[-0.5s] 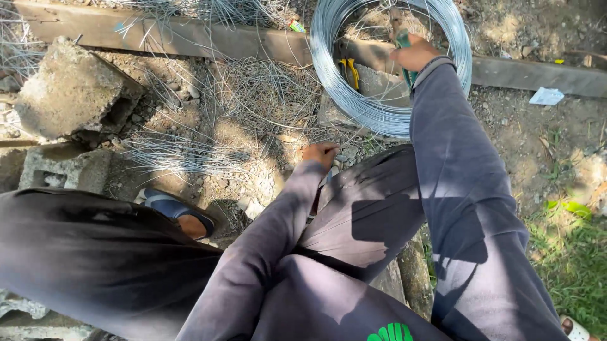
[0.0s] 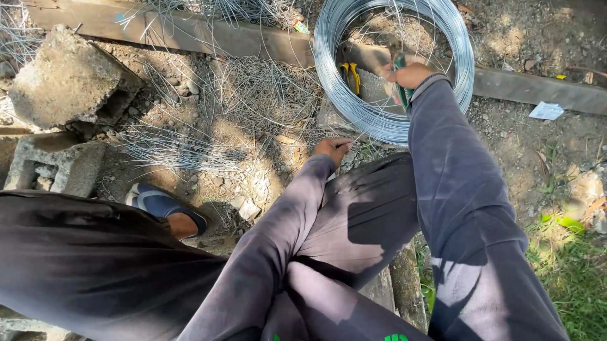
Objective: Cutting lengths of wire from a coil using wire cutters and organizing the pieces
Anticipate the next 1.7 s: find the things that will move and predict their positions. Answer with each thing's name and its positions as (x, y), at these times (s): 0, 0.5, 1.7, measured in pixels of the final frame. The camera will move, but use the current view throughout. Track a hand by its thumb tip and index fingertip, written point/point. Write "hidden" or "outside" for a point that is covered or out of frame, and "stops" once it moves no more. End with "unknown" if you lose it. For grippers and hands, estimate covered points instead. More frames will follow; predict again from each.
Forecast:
green-handled wire cutters: (400, 72) (465, 23) outside
strand of steel wire: (372, 125) (382, 112) (256, 42)
left hand: (348, 147)/(351, 143) (334, 147)/(339, 139) (210, 90)/(219, 76)
right hand: (391, 80)/(384, 70) (448, 30)/(473, 3) outside

